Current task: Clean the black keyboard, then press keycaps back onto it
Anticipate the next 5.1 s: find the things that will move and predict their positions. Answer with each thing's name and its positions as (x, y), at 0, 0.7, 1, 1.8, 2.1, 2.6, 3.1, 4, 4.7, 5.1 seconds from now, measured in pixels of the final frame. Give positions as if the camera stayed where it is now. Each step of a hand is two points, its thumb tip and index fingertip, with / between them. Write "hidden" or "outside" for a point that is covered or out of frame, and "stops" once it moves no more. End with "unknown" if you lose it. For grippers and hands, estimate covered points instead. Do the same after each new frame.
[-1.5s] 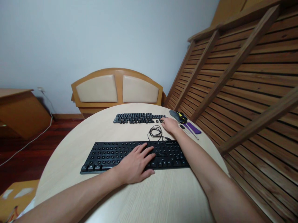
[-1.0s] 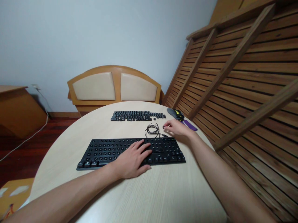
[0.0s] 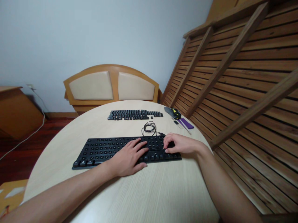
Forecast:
small black keycap: (152, 118) (152, 118) (152, 118) (152, 118) (152, 118) (152, 118) (157, 120) (156, 148) (155, 151) (155, 151)
right hand: (166, 153)/(165, 152) (165, 153)/(166, 152) (165, 153)/(166, 152) (166, 152)/(166, 152) (158, 126)/(158, 126) (152, 120)/(152, 116) (158, 121)/(157, 120) (160, 151)/(156, 151) (160, 153)/(157, 153) (159, 153)/(157, 154)

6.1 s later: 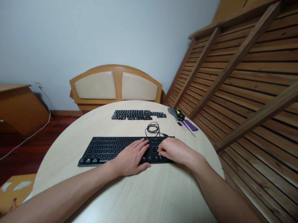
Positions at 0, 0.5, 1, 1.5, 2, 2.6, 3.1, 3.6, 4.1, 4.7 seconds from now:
black keyboard: (133, 151) (134, 151) (140, 149) (144, 149) stops
wide black keycap: (150, 118) (150, 118) (150, 118) (151, 119) (156, 120) (158, 146) (158, 150) (159, 152) stops
left hand: (150, 166)/(150, 146) (150, 166)/(150, 146) (146, 127)/(146, 125) (150, 120)/(150, 119) (154, 122)/(156, 120) (158, 148)/(161, 147) (155, 151)/(157, 149) (156, 154)/(159, 152) (154, 153)/(158, 154) (153, 153)/(159, 155)
right hand: (162, 153)/(163, 157) (154, 166)/(146, 139) (165, 166)/(156, 139) (168, 166)/(158, 139) (168, 167)/(158, 139) (160, 147)/(159, 147) (162, 150)/(162, 150) (163, 154)/(163, 152) (163, 153)/(160, 152) (162, 154)/(160, 153)

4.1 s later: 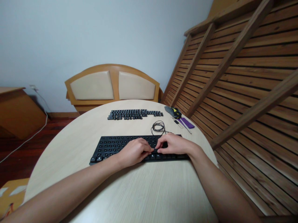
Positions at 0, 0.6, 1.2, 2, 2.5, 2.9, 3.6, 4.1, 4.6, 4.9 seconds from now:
small black keycap: hidden hidden (141, 119) (142, 118) (145, 123) (141, 128) (146, 142) (148, 150) stops
left hand: (150, 152)/(155, 153) (150, 152)/(155, 154) (148, 152)/(153, 155) (141, 122)/(143, 120) (142, 125)/(144, 126) (140, 130)/(141, 131) (145, 143)/(147, 142) (146, 153)/(149, 149) (147, 153)/(148, 152) (146, 153)/(148, 153)

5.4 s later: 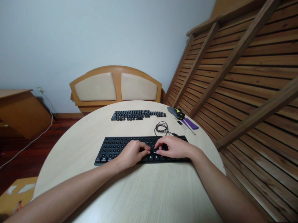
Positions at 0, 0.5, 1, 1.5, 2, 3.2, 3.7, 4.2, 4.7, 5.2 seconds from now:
small black keycap: hidden hidden hidden hidden hidden hidden hidden (142, 119) (146, 118) (150, 134)
left hand: (149, 151)/(151, 153) (151, 153)/(151, 154) (149, 154)/(152, 155) (148, 153)/(151, 155) (148, 153)/(150, 155) (147, 156)/(149, 157) (138, 125)/(140, 124) (142, 121)/(143, 120) (144, 120)/(145, 121) (148, 135)/(150, 133)
right hand: (157, 153)/(156, 150) (157, 153)/(156, 150) (157, 153)/(155, 150) (157, 153)/(154, 151) (157, 154)/(154, 153) (153, 153)/(151, 154) (155, 155)/(151, 157) unknown

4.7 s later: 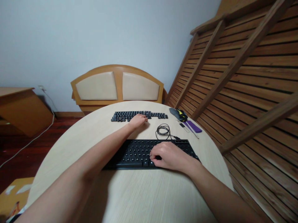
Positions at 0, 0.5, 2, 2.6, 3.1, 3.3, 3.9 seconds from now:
small black keycap: (147, 120) (150, 137) (148, 157) (148, 157) (146, 153) (146, 154) (148, 157)
left hand: (145, 122)/(146, 123) (149, 138)/(151, 136) (146, 158)/(149, 158) (146, 158)/(148, 159) (144, 155)/(147, 155) (145, 154)/(146, 155) (146, 158)/(147, 157)
right hand: (156, 159)/(153, 162) (156, 158)/(155, 163) (153, 167)/(151, 158) stops

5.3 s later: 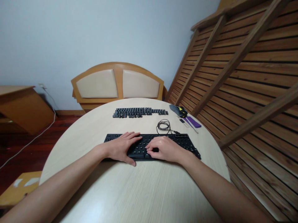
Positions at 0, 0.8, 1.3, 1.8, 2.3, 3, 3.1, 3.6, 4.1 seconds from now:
small black keycap: hidden hidden (140, 116) (141, 116) (142, 124) (147, 147) stops
left hand: (134, 167)/(142, 138) (139, 165)/(145, 138) (141, 165)/(147, 137) unknown
right hand: (150, 152)/(148, 154) (154, 152)/(153, 155) (148, 124)/(147, 124) (143, 117)/(142, 114) (145, 125)/(144, 123) (151, 150)/(148, 148) (151, 151)/(148, 148) (148, 150)/(147, 150) (148, 149)/(147, 150)

